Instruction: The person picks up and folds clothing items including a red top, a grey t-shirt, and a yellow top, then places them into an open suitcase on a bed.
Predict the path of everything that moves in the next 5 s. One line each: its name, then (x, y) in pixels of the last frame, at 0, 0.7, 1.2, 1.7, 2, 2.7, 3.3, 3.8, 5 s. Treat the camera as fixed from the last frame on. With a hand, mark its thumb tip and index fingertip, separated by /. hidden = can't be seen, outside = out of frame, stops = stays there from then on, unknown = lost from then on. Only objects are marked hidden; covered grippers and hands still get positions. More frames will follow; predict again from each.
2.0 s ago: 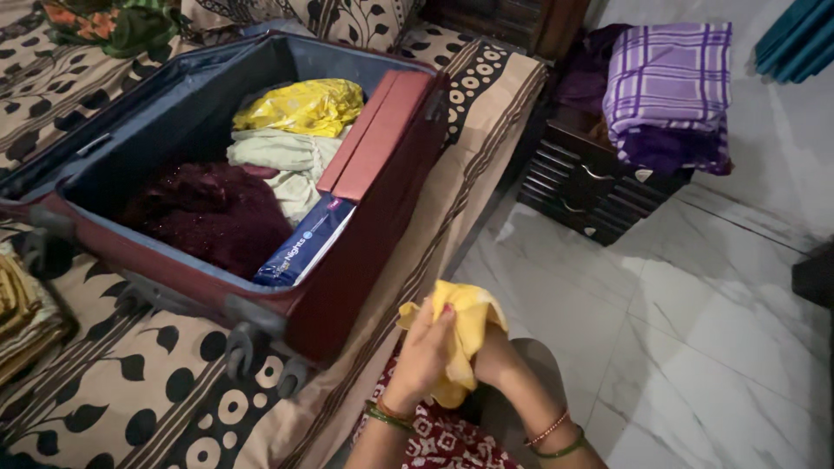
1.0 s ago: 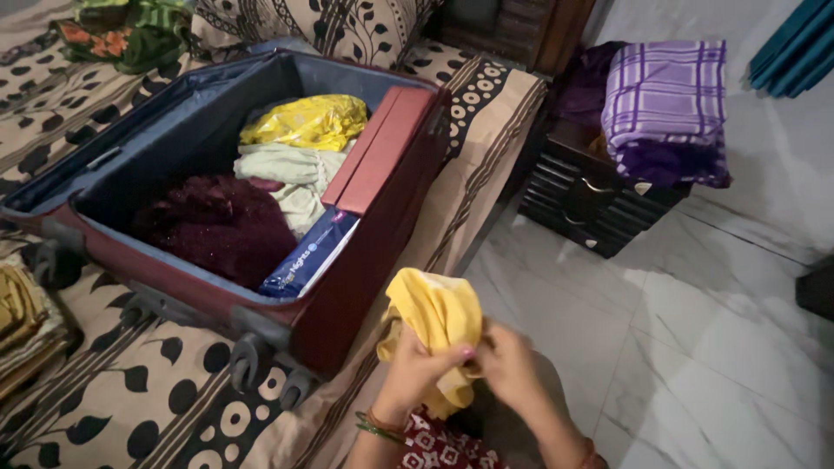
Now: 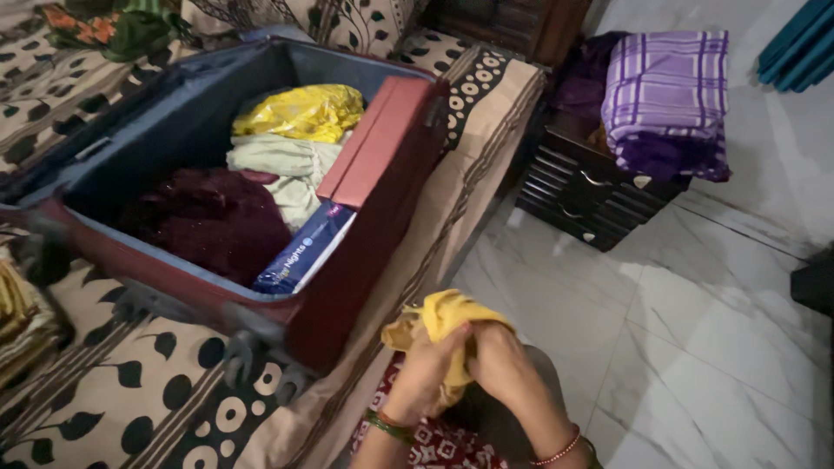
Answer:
yellow top with white patches: (450, 328) (453, 325) (467, 346) (445, 337) (440, 351) (447, 334) (461, 362) (445, 322) (462, 325)
left hand: (457, 321)/(465, 310) (448, 318)/(464, 306) (457, 333)/(470, 322) (420, 308)/(440, 303) (429, 328)/(445, 317) (442, 346)/(454, 317) (448, 376)/(461, 339) (436, 343)/(447, 312) (453, 335)/(454, 312)
right hand: (469, 346)/(466, 322) (477, 340)/(479, 317) (483, 351)/(467, 330) (455, 383)/(458, 366) (454, 383)/(465, 329) (494, 328)/(491, 313) (506, 329)/(489, 335) (502, 343)/(502, 311) (495, 311)/(485, 317)

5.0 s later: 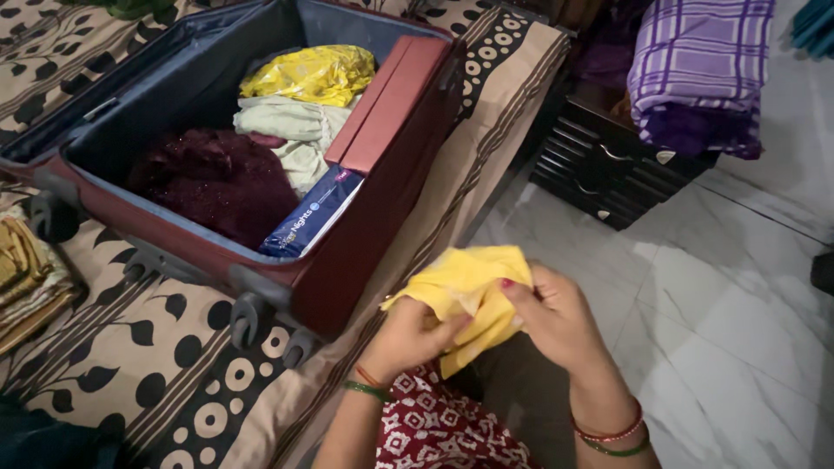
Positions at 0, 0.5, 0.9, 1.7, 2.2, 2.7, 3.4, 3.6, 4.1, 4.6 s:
yellow top with white patches: (469, 297) (558, 271) (453, 295) (399, 313) (434, 305) (476, 323) (452, 311) (454, 321) (458, 307) (472, 360)
left hand: (459, 306)/(461, 283) (448, 329)/(436, 335) (421, 274)/(443, 245) (420, 315)/(423, 268) (427, 291)/(453, 278) (434, 298)/(460, 299) (465, 314)/(473, 300) (481, 323)/(494, 320) (432, 292)/(442, 281) (439, 286)/(471, 297)
right hand: (503, 284)/(493, 289) (640, 209)/(643, 190) (459, 327)/(470, 307) (491, 309)/(487, 278) (470, 330)/(470, 299) (537, 281)/(529, 271) (461, 324)/(459, 300) (456, 335)/(452, 315) (500, 303)/(494, 318) (533, 288)/(525, 274)

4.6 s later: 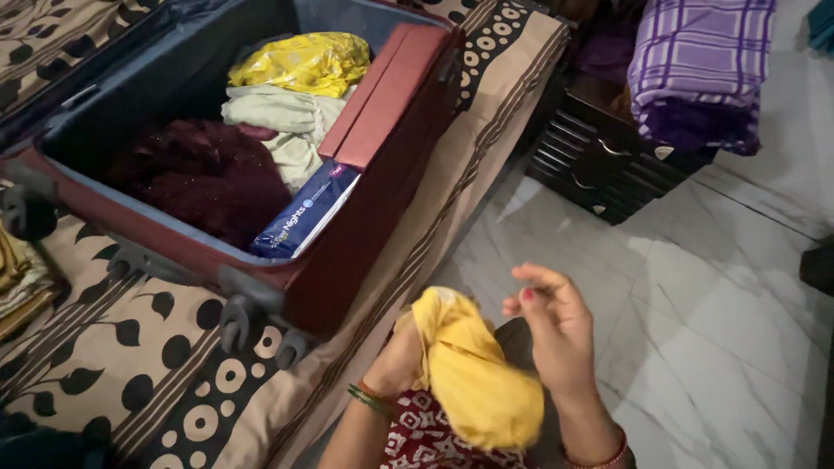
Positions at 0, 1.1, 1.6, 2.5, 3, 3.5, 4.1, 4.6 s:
yellow top with white patches: (472, 370) (491, 300) (476, 330) (460, 305) (464, 307) (456, 311) (448, 319) (450, 323)
left hand: (436, 294)/(468, 304) (434, 312)/(452, 305) (488, 315)/(499, 306) (447, 299)/(459, 298) (468, 312)/(469, 303) (431, 299)/(445, 293) (414, 303)/(443, 293) (452, 314)/(455, 297)
right hand: (533, 296)/(525, 281) (571, 265)/(553, 250) (495, 296)/(491, 271) (479, 334)/(472, 323) (480, 315)/(490, 298) (479, 319)/(477, 299) (455, 343)/(471, 300) (484, 315)/(486, 307)

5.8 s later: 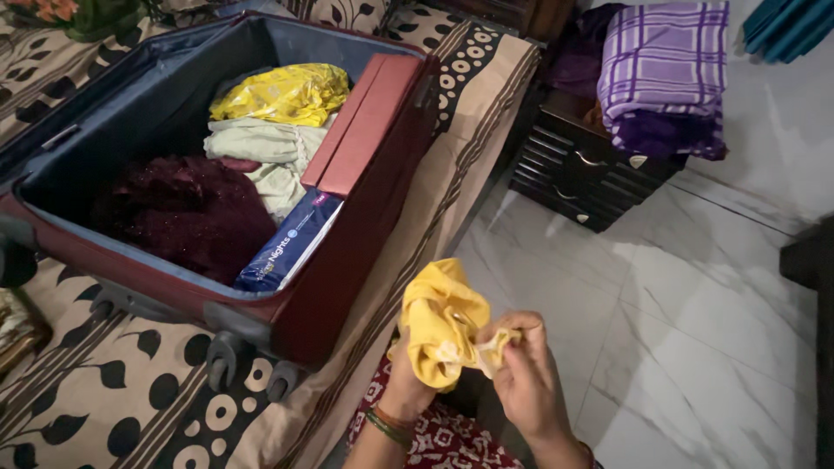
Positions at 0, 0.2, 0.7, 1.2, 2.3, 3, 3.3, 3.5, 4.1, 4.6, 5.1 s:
yellow top with white patches: (446, 323) (459, 337) (453, 341) (450, 312) (457, 335) (483, 319) (472, 325) (479, 307) (451, 357) (495, 306) (549, 269)
left hand: (427, 320)/(438, 305) (422, 321)/(455, 311) (424, 314)/(442, 308) (437, 326)/(445, 300) (424, 312)/(451, 299) (432, 310)/(456, 310) (408, 303)/(436, 289) (390, 310)/(416, 288) (424, 327)/(448, 319) (482, 283)/(504, 264) (465, 269)/(470, 235)
right hand: (512, 340)/(510, 321) (503, 335)/(515, 314) (551, 345)/(570, 335) (468, 352)/(478, 312) (494, 338)/(502, 299) (565, 304)/(536, 290) (537, 317)/(539, 300) (574, 314)/(597, 280) (510, 330)/(497, 311) (524, 294)/(536, 238) (637, 161)/(620, 131)

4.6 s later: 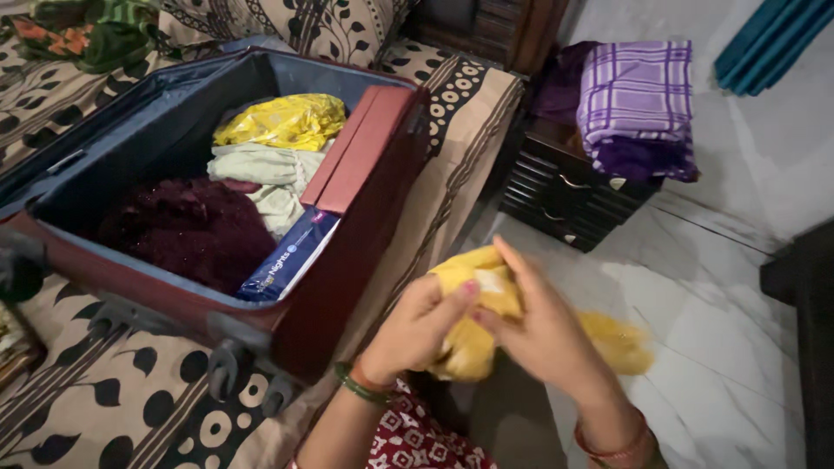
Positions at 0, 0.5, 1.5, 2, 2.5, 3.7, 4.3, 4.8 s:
yellow top with white patches: (476, 307) (523, 273) (569, 211) (584, 199) (534, 214) (555, 225) (554, 252) (571, 238)
left hand: (462, 287)/(482, 270) (449, 281)/(452, 249) (508, 144)/(496, 110) (509, 48)/(505, 40) (401, 58)/(410, 40) (616, 65)/(611, 113) (629, 116)/(631, 102) (611, 88)/(605, 86)
right hand: (501, 297)/(509, 244) (585, 172)/(570, 147) (724, 146)/(726, 143) (775, 125)/(794, 121) (755, 127)/(766, 112) (623, 79)/(608, 90) (644, 142)/(684, 80) (583, 330)/(585, 312)

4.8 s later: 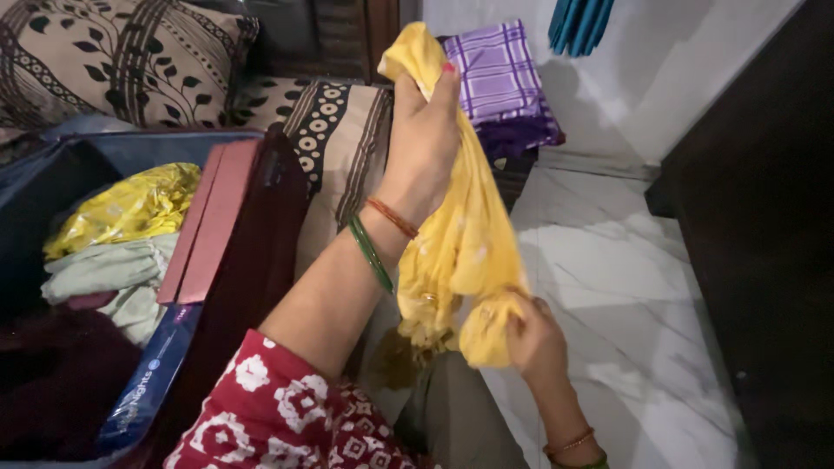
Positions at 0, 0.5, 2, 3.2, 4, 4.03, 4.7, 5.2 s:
yellow top with white patches: (463, 228) (459, 225) (401, 234) (374, 230) (403, 217) (404, 219) (403, 126) (454, 148)
left hand: (449, 73)/(447, 72) (434, 20)/(431, 10) (355, 72)/(356, 50) (280, 43)/(290, 24) (220, 132)/(214, 121) (216, 129)/(209, 118) (297, 101)/(298, 76) (370, 142)/(358, 111)
right hand: (503, 313)/(500, 295) (481, 333)/(485, 314) (481, 334)/(482, 334) (429, 339)/(428, 321) (643, 188)/(624, 187) (640, 189)/(625, 187) (630, 107)/(631, 79) (712, 105)/(705, 89)

